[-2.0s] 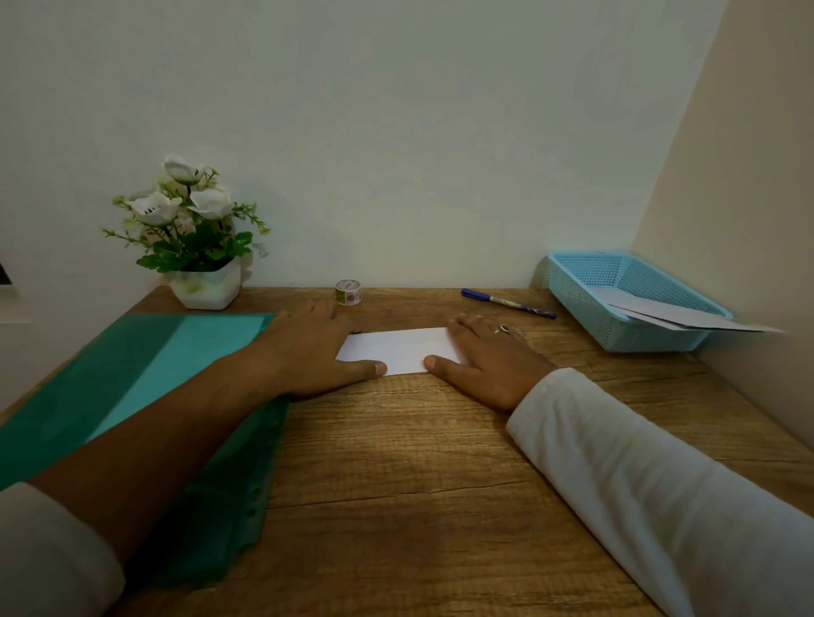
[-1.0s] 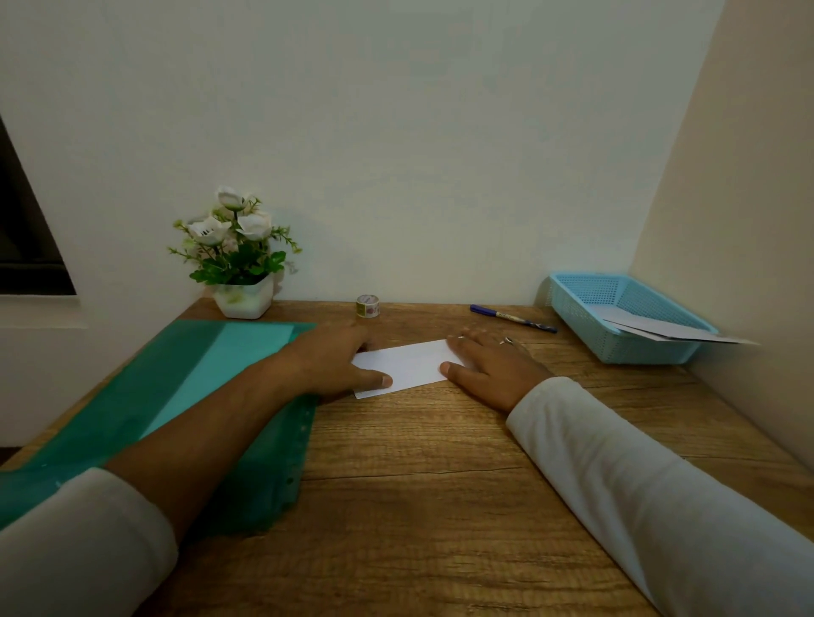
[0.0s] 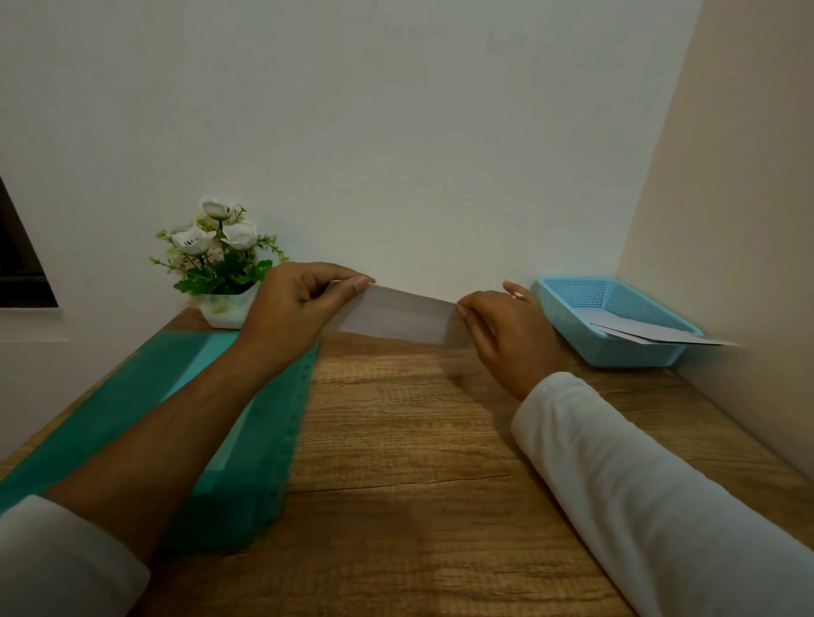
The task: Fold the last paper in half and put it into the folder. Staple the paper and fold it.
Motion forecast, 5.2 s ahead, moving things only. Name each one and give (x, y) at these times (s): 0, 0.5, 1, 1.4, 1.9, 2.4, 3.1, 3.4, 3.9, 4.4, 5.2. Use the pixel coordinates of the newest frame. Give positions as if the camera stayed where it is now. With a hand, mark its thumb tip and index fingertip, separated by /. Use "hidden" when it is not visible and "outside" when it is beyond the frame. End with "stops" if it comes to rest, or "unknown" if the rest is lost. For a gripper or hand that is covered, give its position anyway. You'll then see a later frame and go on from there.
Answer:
folded white paper: (404, 315) (422, 302) (418, 293) (408, 318) (394, 322) (419, 368) (412, 384) stops
green plastic folder: (178, 413) (178, 413) (178, 413) (178, 413) (178, 413) (178, 413) (178, 413) (178, 413) (159, 440) (165, 448) (159, 451)
left hand: (358, 281)/(367, 273) (393, 308)/(397, 293) (396, 294)/(397, 276) (405, 278)/(411, 269) (326, 276)/(334, 269) (353, 350)/(359, 353) (323, 348)/(326, 341) (213, 441)/(217, 426) (102, 479)/(106, 493) (105, 522)/(132, 476) (105, 511)/(122, 485)
right hand: (469, 305)/(461, 314) (460, 277)/(453, 273) (451, 277)/(441, 276) (431, 299)/(419, 298) (470, 315)/(466, 321) (489, 351)/(482, 339) (422, 380)/(418, 370) (274, 447)/(266, 433) (195, 442)/(213, 463) (143, 540)/(181, 469) (126, 535)/(155, 473)

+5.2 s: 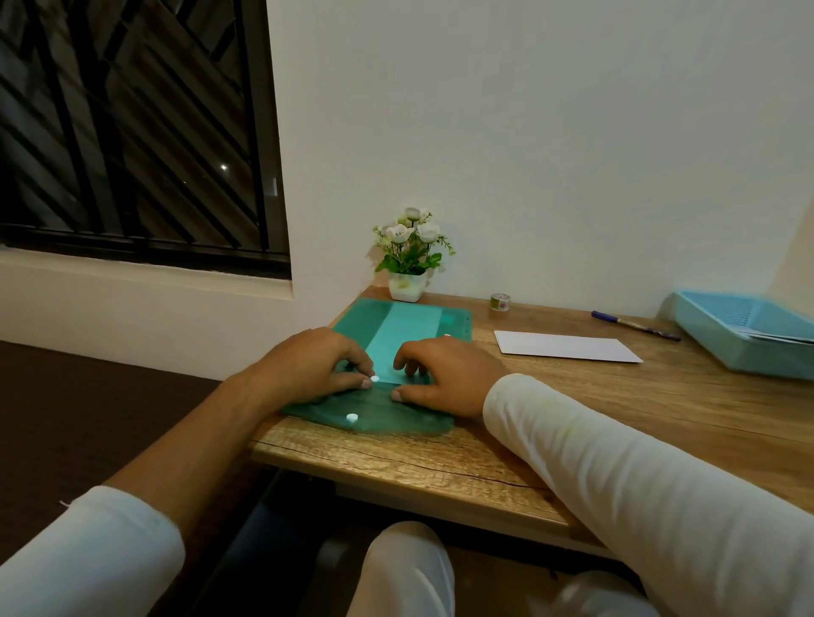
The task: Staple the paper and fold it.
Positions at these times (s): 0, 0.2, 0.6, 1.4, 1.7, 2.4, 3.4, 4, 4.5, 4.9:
white envelope: (402, 333) (402, 333) (401, 332) (380, 376) (370, 368) (464, 229) (519, 281) (491, 306) stops
green plastic folder: (388, 360) (386, 360) (386, 358) (390, 357) (390, 349) (392, 341) stops
left hand: (372, 380)/(374, 372) (374, 369)/(372, 371) (370, 343)/(367, 347) (375, 367)/(375, 368) (370, 369)/(373, 368) (395, 250)/(408, 267) (513, 292)/(510, 278) (565, 343)/(550, 321) (562, 351)/(545, 324) (537, 326)/(530, 337)
right hand: (391, 391)/(396, 366) (392, 389)/(393, 368) (387, 380)/(391, 367) (418, 392)/(404, 376) (406, 369)/(397, 368) (539, 189)/(528, 187) (581, 292)/(580, 276) (562, 319)/(561, 311) (560, 324)/(562, 312) (568, 333)/(568, 318)

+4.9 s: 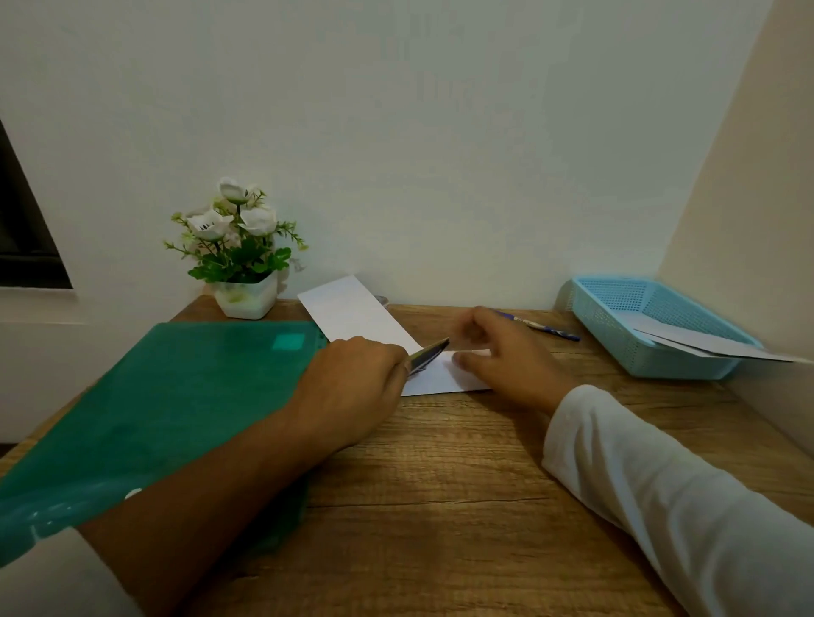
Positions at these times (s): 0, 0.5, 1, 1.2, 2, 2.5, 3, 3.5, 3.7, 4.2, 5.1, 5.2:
folded white paper: (445, 375) (463, 381) (493, 414) (500, 418) (508, 422) (527, 418) (542, 432) (507, 454) (497, 451) (489, 447) (461, 411) (458, 407)
white envelope: (360, 321) (361, 317) (367, 321) (367, 323) (368, 322) (366, 322) (363, 319) (362, 320) (363, 319) (364, 326) (383, 330) (384, 330)
left hand: (410, 356)/(406, 367) (413, 359)/(408, 359) (420, 373)/(409, 373) (422, 377)/(408, 375) (426, 379)/(411, 375) (419, 363)/(415, 367) (420, 360)/(420, 358) (420, 358)/(425, 358) (423, 359)/(427, 356) (423, 370)/(423, 375) (434, 376)/(433, 377) (433, 378)/(432, 378)
right hand: (453, 356)/(454, 334) (450, 405)/(461, 363) (448, 406)/(466, 352) (463, 410)/(480, 357) (473, 407)/(489, 339) (494, 361)/(490, 358) (501, 326)/(497, 355) (463, 345)/(458, 374) (453, 349)/(449, 376) (480, 414)/(475, 389) (451, 391)/(460, 341) (449, 387)/(463, 339)

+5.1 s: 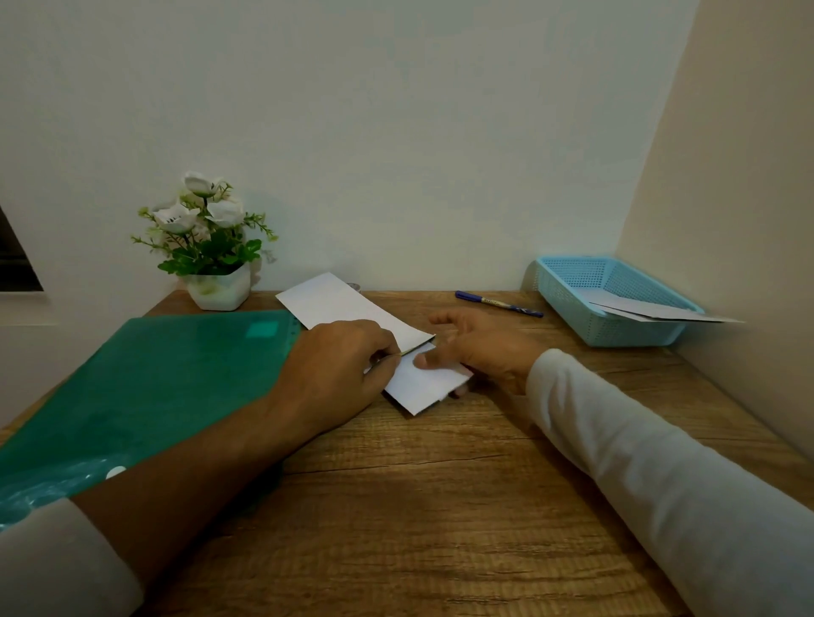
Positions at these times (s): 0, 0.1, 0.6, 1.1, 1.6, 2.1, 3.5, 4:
folded white paper: (426, 383) (423, 380) (412, 362) hidden hidden hidden hidden hidden
white envelope: (348, 310) (349, 311) (352, 311) (353, 311) (392, 272) (385, 228) (397, 289) (406, 313)
left hand: (398, 352)/(398, 353) (397, 353)/(398, 354) (401, 353)/(401, 356) (406, 353)/(407, 354) (382, 288)/(380, 267) (353, 177)/(371, 178) (349, 124)/(362, 89) (357, 140)/(363, 131)
right hand: (416, 365)/(426, 321) (414, 362)/(429, 318) (417, 372)/(420, 320) (418, 355)/(426, 314) (453, 254)/(445, 254) (429, 107)/(432, 110) (429, 147)/(448, 73) (433, 155)/(432, 132)

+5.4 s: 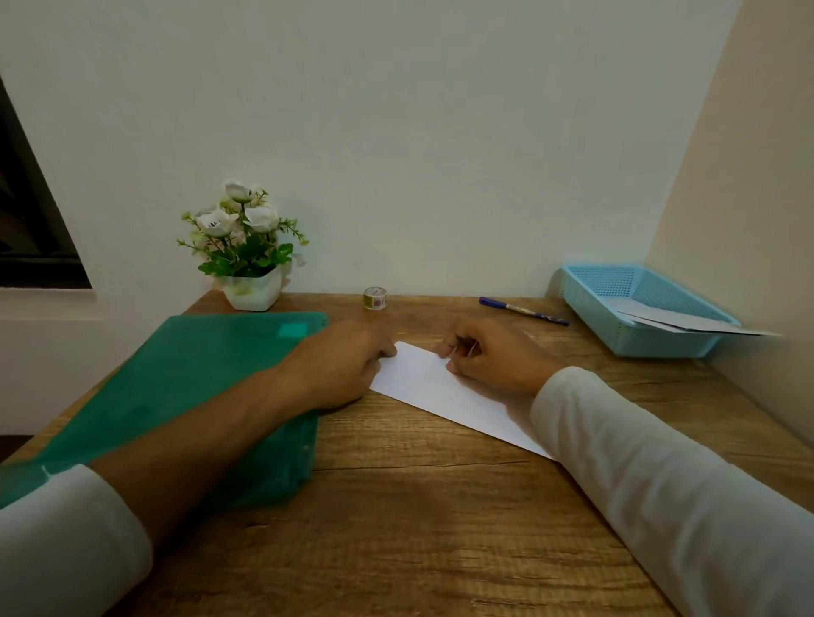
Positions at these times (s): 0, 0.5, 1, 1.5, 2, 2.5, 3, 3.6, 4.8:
white envelope: (464, 397) (441, 392) (381, 393) (366, 378) (407, 390) (374, 377) (412, 389) (377, 376) (395, 382)
left hand: (380, 357)/(395, 352) (369, 380)/(379, 372) (361, 373)/(383, 367) (362, 374)/(378, 372) (373, 376)/(383, 364) (370, 376)/(380, 371) (379, 382)/(385, 364) (374, 383)/(381, 372) (386, 377)/(384, 329)
right hand: (451, 364)/(440, 355) (454, 357)/(438, 357) (403, 373)/(372, 361) (393, 380)/(371, 377) (424, 358)/(389, 351) (405, 372)/(377, 367) (424, 353)/(392, 350) (410, 366)/(380, 363) (405, 399)/(379, 372)

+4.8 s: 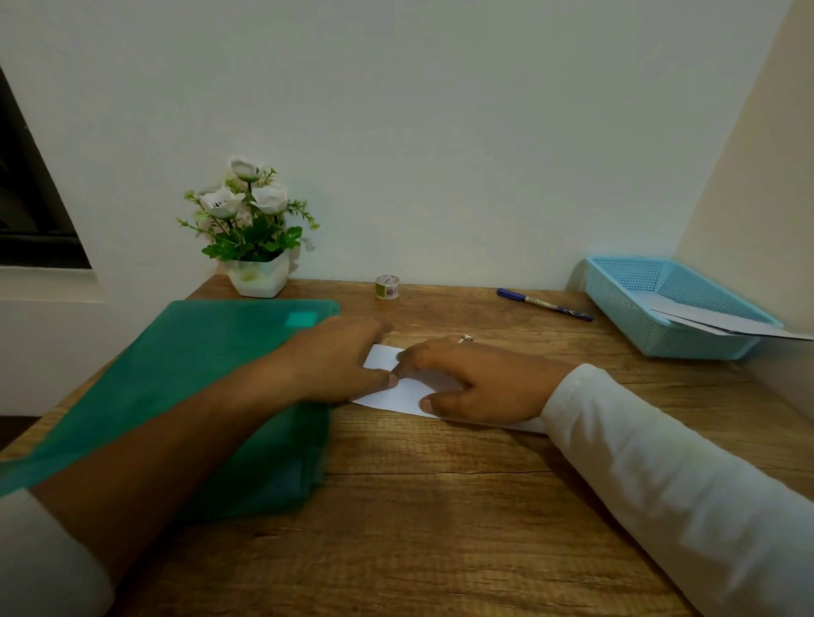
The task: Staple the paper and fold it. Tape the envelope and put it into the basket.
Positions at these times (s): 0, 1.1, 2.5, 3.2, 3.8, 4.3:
white envelope: (426, 392) (477, 385) (403, 358) (432, 368) stops
small tape roll: (387, 288) (387, 288) (387, 288) (412, 290) (431, 341) (435, 342)
left hand: (401, 374)/(400, 321) (420, 373)/(385, 356) (378, 317)/(387, 309) (419, 296)/(403, 300) (449, 351)/(431, 351) (438, 357)/(434, 349)
right hand: (423, 399)/(394, 368) (423, 343)/(411, 354) (444, 349)/(451, 337) (445, 347)/(451, 335) (443, 354)/(447, 339) (449, 356)/(445, 330)

